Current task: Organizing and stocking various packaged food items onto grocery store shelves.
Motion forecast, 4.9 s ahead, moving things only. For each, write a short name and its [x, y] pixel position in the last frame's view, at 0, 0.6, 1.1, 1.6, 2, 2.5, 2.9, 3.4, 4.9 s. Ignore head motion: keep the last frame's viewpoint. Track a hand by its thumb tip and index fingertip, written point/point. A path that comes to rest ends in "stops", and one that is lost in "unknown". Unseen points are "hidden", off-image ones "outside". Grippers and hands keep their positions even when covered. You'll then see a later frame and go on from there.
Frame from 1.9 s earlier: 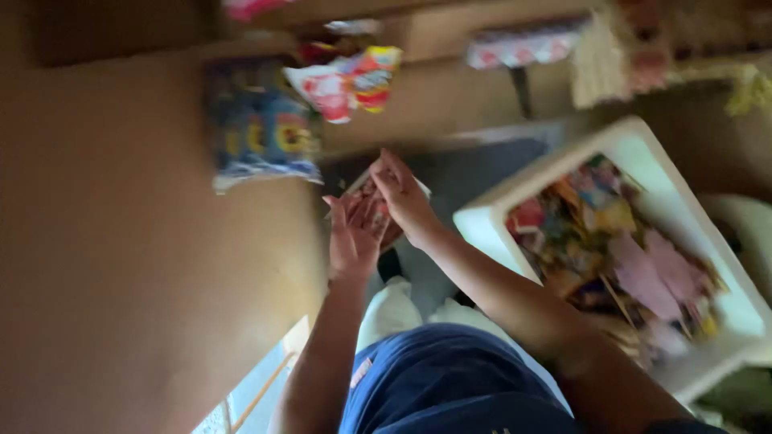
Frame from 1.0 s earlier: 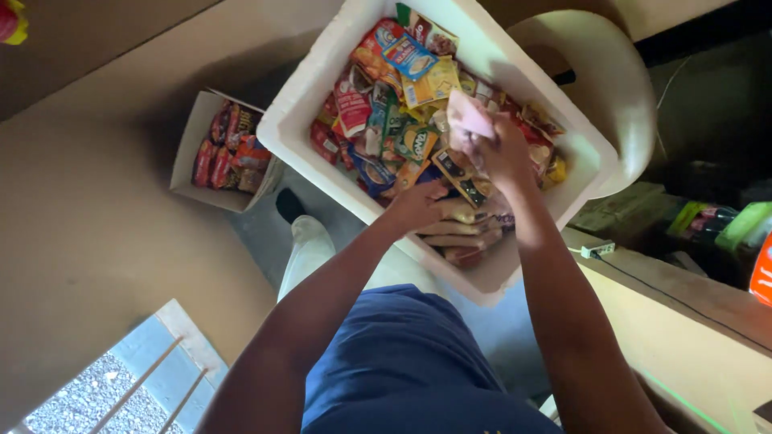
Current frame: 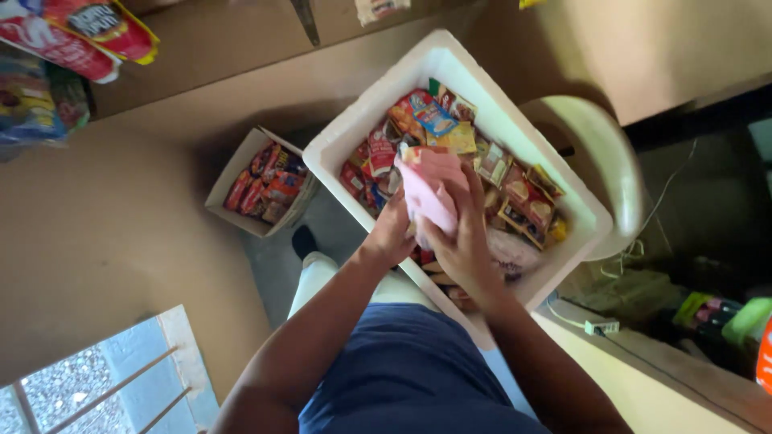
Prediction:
pink cloth: [431, 193] [456, 158] [444, 176] [495, 191] [503, 196] [503, 196] [503, 196] [503, 196] [396, 195]
beige packet with red labels: [426, 158] [429, 234] [417, 227] [375, 178] [351, 88] [350, 34] [350, 39] [345, 19] [345, 19]
beige packet with red labels: [451, 276] [451, 276] [451, 276] [451, 276] [451, 276] [451, 276] [451, 276] [451, 276] [398, 155]
left hand: [404, 185]/[431, 172] [438, 233]/[437, 209] [424, 243]/[416, 197] [376, 187]/[368, 149] [331, 61]/[346, 55] outside/[311, 2] outside [380, 99]/[374, 94] [372, 163]/[412, 165]
right hand: [442, 202]/[458, 172] [445, 165]/[455, 152] [431, 194]/[437, 179] [478, 201]/[509, 165] [359, 111]/[368, 97] [350, 40]/[364, 35] [346, 27]/[369, 36] [415, 144]/[431, 125] [394, 221]/[411, 180]

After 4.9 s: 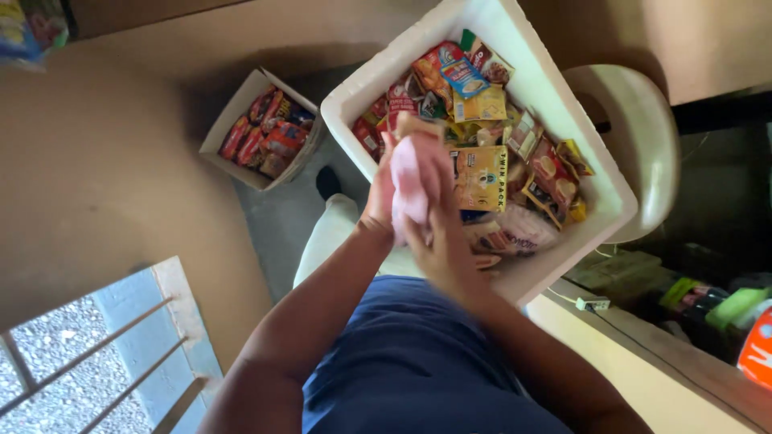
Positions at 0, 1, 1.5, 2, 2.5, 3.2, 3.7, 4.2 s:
pink cloth: [414, 183] [465, 144] [462, 157] [455, 180] [386, 147] stops
beige packet with red labels: [416, 130] [433, 210] [419, 149] [382, 111] outside outside outside outside
left hand: [384, 136]/[430, 142] [443, 181]/[445, 156] [424, 161]/[419, 148] [379, 110]/[379, 101] outside outside outside outside
right hand: [407, 209]/[431, 165] [446, 156]/[447, 128] [447, 154]/[458, 138] [460, 134]/[482, 111] outside outside outside outside

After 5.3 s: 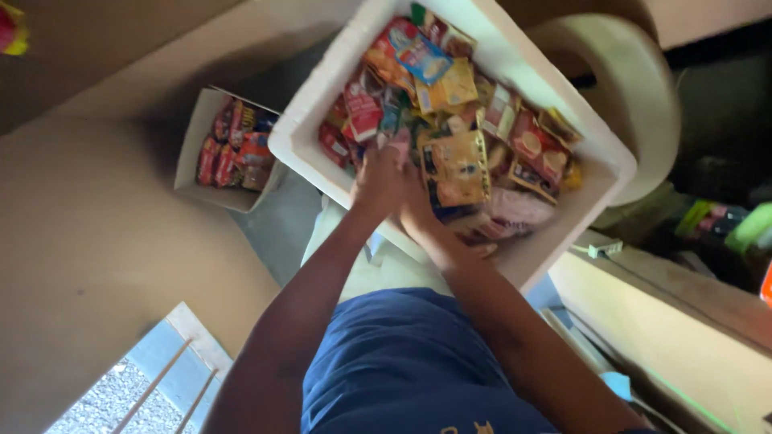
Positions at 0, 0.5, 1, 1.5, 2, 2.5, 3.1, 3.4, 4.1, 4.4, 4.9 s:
pink cloth: [398, 147] [512, 225] [507, 222] [421, 187] [426, 158] [453, 163] [510, 150] [513, 136] stops
beige packet with red labels: hidden [468, 236] [461, 212] [448, 127] [412, 169] [405, 162] [385, 149] [321, 71] outside outside outside
left hand: [408, 167]/[395, 152] [467, 227]/[462, 214] [472, 220]/[465, 200] [453, 168]/[456, 152] [402, 176]/[423, 172] [398, 179]/[406, 153] [362, 157]/[373, 131] [287, 76]/[308, 51] outside outside outside
right hand: [384, 182]/[391, 162] [534, 221]/[539, 201] [541, 236]/[542, 210] [403, 219]/[414, 167] [414, 170]/[421, 136] [450, 152]/[446, 131] [482, 163]/[515, 115] [368, 97]/[364, 71] outside outside outside

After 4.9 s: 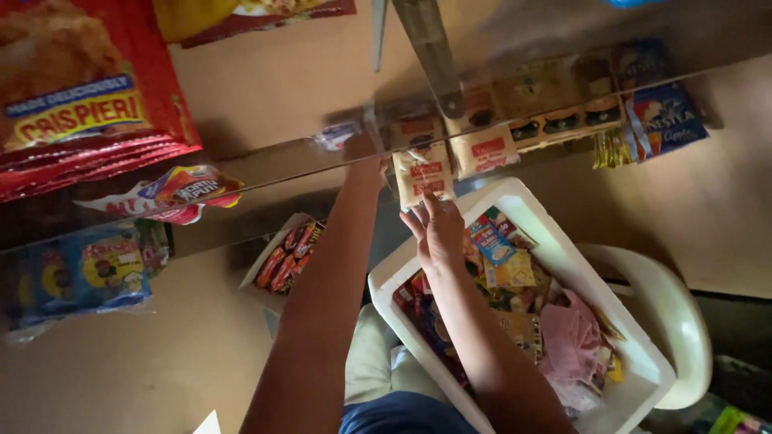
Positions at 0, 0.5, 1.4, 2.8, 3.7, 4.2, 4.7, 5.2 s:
beige packet with red labels: [421, 163] [424, 150] [416, 139] [413, 151] stops
wrapped multipack of white and purple cartons: [343, 135] [326, 140] [314, 135] [324, 153] [288, 166] [303, 170] [333, 223] [414, 188]
left hand: [356, 118]/[371, 137] [347, 145]/[349, 141] [317, 135]/[322, 136] [367, 156]/[373, 165] [285, 194]/[275, 186] [280, 182]/[247, 175] [281, 244]/[250, 242] [226, 199]/[103, 115]
right hand: [427, 191]/[429, 197] [430, 176]/[431, 177] [415, 161]/[423, 153] [450, 185]/[464, 168] [349, 171]/[338, 157] [348, 170]/[336, 149] [399, 213]/[395, 188] [548, 111]/[591, 36]

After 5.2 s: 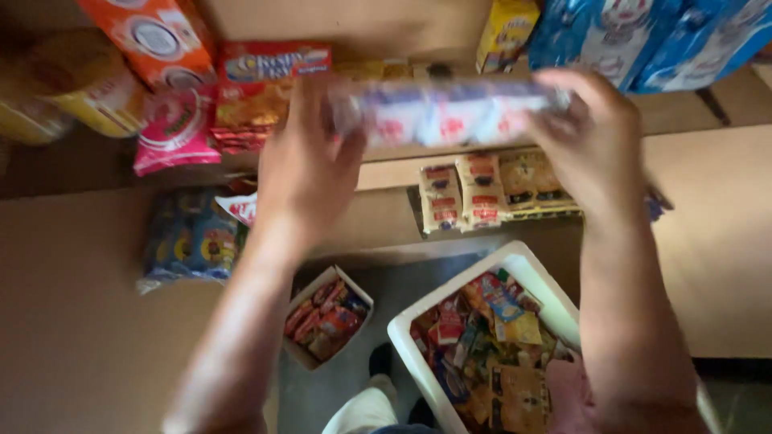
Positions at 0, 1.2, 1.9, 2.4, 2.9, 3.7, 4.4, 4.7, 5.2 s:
pink cloth: [567, 392] [567, 392] [567, 392] [567, 392] [571, 380] [574, 403] [560, 374] [490, 407] [497, 374]
wrapped multipack of white and purple cartons: [449, 115] [412, 42] [414, 37] hidden hidden hidden hidden hidden hidden
gold twin pack coffee sachet: [520, 400] [520, 400] [520, 400] [520, 400] [520, 400] [517, 367] [515, 351] [550, 378] [501, 323]
left hand: [361, 127]/[332, 81] [337, 51]/[321, 1] [348, 50]/outside [445, 176]/[444, 140] [504, 354]/[501, 346] [509, 380]/[506, 360] [507, 343]/[518, 336] [526, 361]/[539, 348] [511, 343]/[505, 317]
right hand: [517, 117]/[535, 83] [483, 35]/[488, 0] [466, 73]/[473, 8] unknown

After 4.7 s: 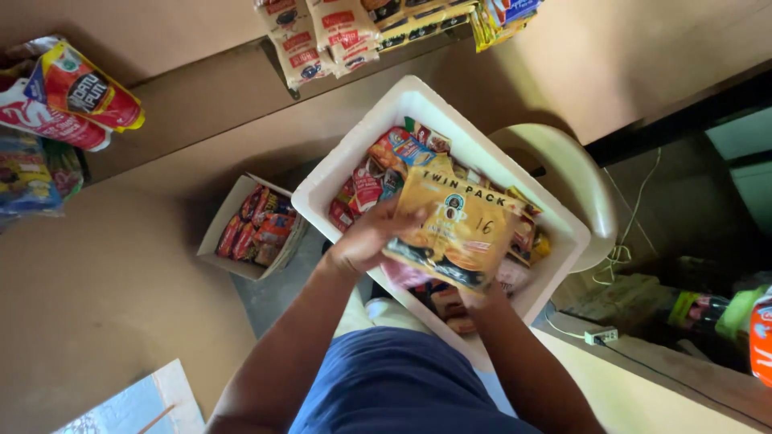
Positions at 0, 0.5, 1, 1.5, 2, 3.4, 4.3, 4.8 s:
pink cloth: [408, 272] [405, 239] [397, 213] [445, 196] [504, 208] [504, 208] [505, 214] [509, 266]
gold twin pack coffee sachet: [452, 225] [394, 184] [374, 184] [398, 197] [425, 184] outside hidden hidden
pale pink plastic packet: [511, 276] [511, 276] [511, 276] [511, 276] [511, 276] [511, 276] [511, 276] [482, 265]
left hand: [419, 215]/[438, 198] [404, 202]/[402, 178] [364, 190]/[391, 176] [360, 181]/[414, 173] [394, 178]/[401, 157] outside [454, 222]/[457, 210] [485, 276]/[483, 250]
right hand: [500, 196]/[483, 176] [404, 227]/[414, 190] [379, 223]/[388, 181] [445, 182]/[458, 158] [422, 209]/[425, 197] outside [499, 234]/[504, 212] [529, 277]/[540, 272]

